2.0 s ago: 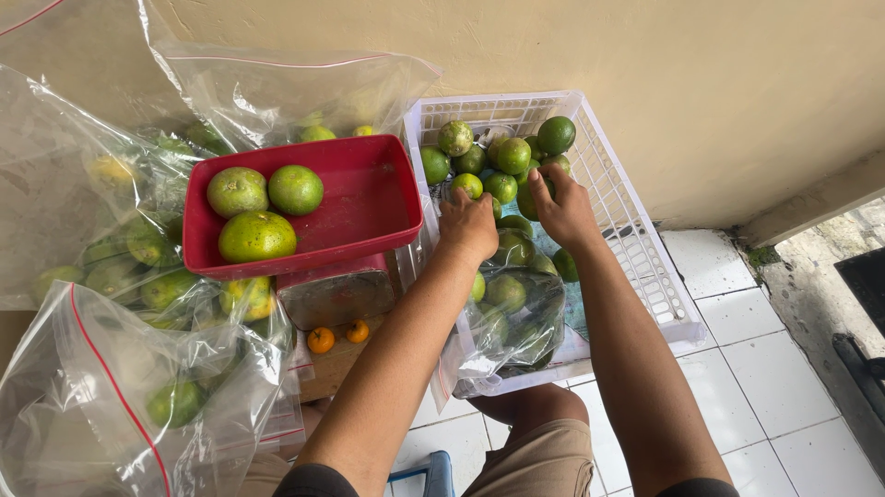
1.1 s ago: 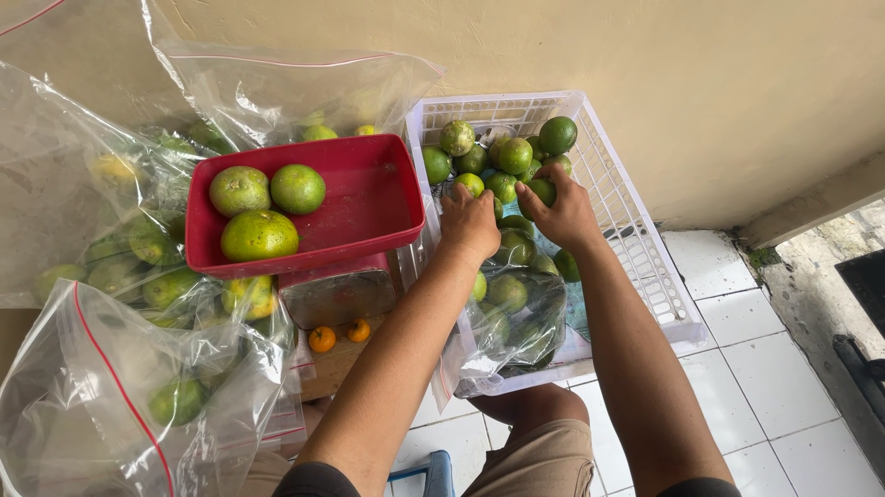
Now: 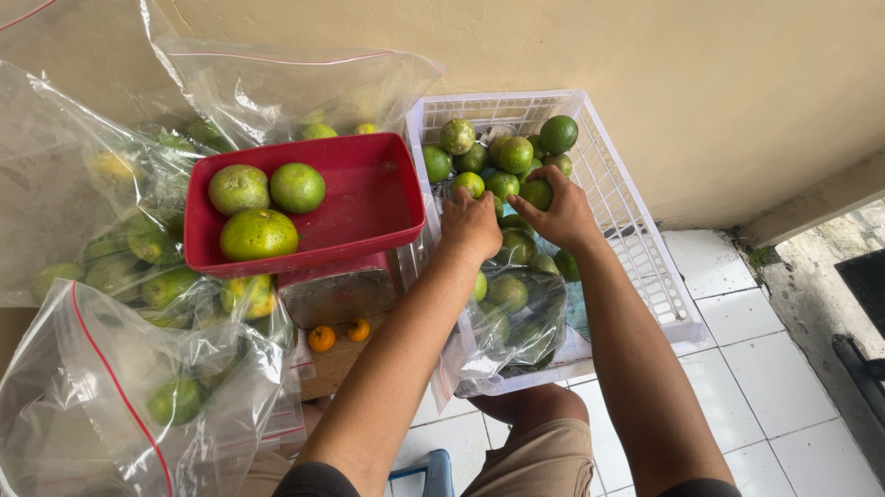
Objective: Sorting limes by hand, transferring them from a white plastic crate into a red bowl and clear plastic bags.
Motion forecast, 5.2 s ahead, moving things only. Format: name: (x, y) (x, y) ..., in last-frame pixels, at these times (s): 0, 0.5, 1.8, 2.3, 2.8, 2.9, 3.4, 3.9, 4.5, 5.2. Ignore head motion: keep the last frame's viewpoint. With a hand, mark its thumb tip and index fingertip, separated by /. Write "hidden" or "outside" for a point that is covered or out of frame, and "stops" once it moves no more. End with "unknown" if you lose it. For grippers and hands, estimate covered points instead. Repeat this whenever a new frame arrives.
right hand: (510, 200)/(530, 179) (509, 197)/(529, 182) (525, 177)/(532, 184) (517, 182)/(530, 186) (524, 177)/(529, 176) (510, 194)/(528, 178) (533, 172)/(527, 177) (529, 174)/(532, 176) (516, 182)/(528, 183) (531, 173)/(526, 180)

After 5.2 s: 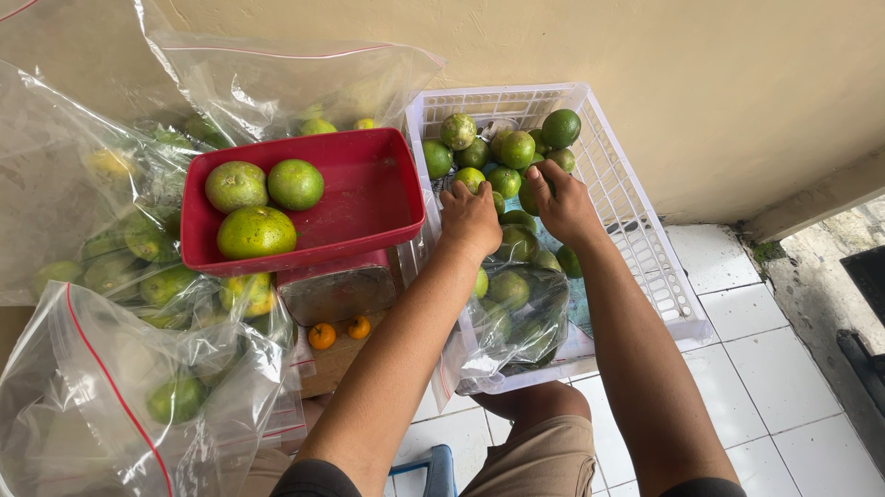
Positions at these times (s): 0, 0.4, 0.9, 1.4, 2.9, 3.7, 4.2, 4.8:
right hand: (532, 168)/(528, 176) (528, 168)/(528, 174) (520, 174)/(528, 179) (518, 176)/(527, 180) (514, 180)/(524, 185) (513, 181)/(523, 185) (511, 180)/(522, 184) (521, 170)/(520, 174)

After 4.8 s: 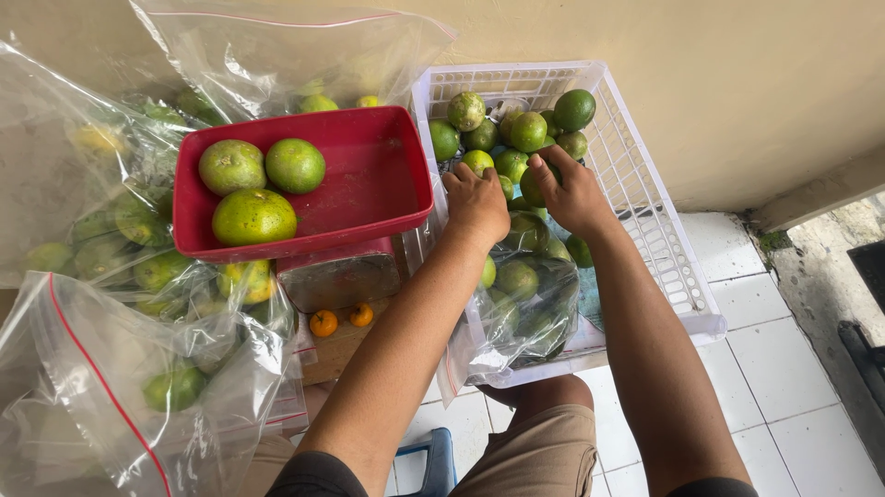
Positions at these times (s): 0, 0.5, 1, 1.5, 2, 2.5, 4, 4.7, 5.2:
dark green lime: (536, 185) (543, 182) (544, 180) (550, 171) (545, 183) (552, 179) (577, 246) (577, 246) (582, 235)
glossy yellow-green lime: (512, 166) (512, 166) (512, 166) (502, 174) (504, 175) (518, 170) (330, 201) stops
left hand: (498, 204)/(489, 181) (501, 203)/(489, 180) (517, 200)/(508, 184) (500, 200)/(510, 163) (523, 191)/(515, 170) (520, 198)/(525, 148) (324, 273)/(292, 223) (430, 283)/(437, 258) (538, 192)/(524, 163)
right hand: (533, 155)/(531, 159) (557, 149)/(538, 160) (541, 152)/(542, 159) (521, 165)/(544, 154) (529, 163)/(537, 166) (547, 144)/(536, 147) (302, 223)/(333, 178) (485, 147)/(490, 122) (542, 217)/(563, 188)

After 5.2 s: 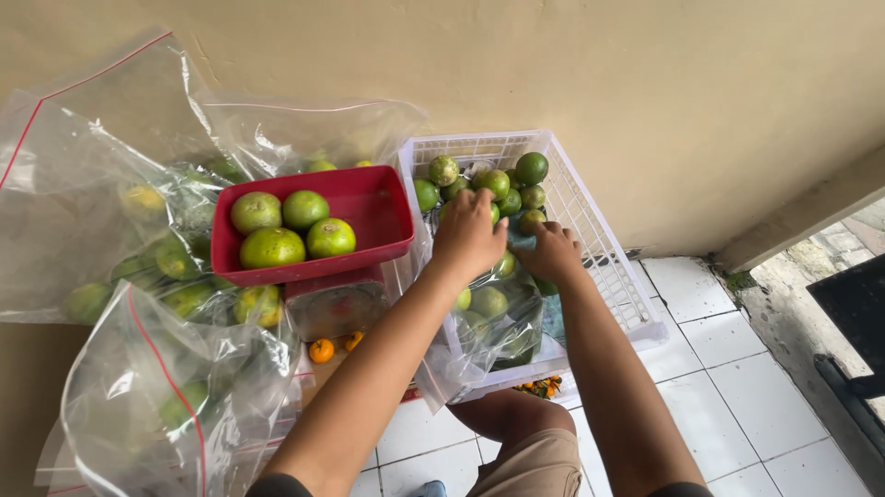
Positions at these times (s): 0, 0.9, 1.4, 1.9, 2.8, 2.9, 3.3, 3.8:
dark green lime: (541, 257) (552, 256) (558, 257) (553, 242) (553, 242) (553, 242) (532, 224) (533, 222)
small green lime: (474, 231) (474, 231) (474, 231) (474, 231) (474, 228) (474, 229) (504, 224) (506, 229)
dark green lime: (548, 280) (548, 280) (548, 280) (555, 293) (554, 293) (552, 288) (551, 254) (533, 258)
left hand: (502, 224)/(490, 203) (473, 253)/(471, 256) (474, 251)/(472, 254) (474, 250)/(472, 252) (479, 244)/(481, 240) (481, 242)/(484, 238) (509, 240)/(507, 204) (520, 239)/(514, 210)
right hand: (513, 252)/(529, 228) (518, 270)/(535, 266) (524, 266)/(534, 266) (519, 270)/(528, 268) (517, 261)/(522, 267) (513, 259)/(521, 265) (534, 205)/(543, 214) (520, 213)/(518, 230)

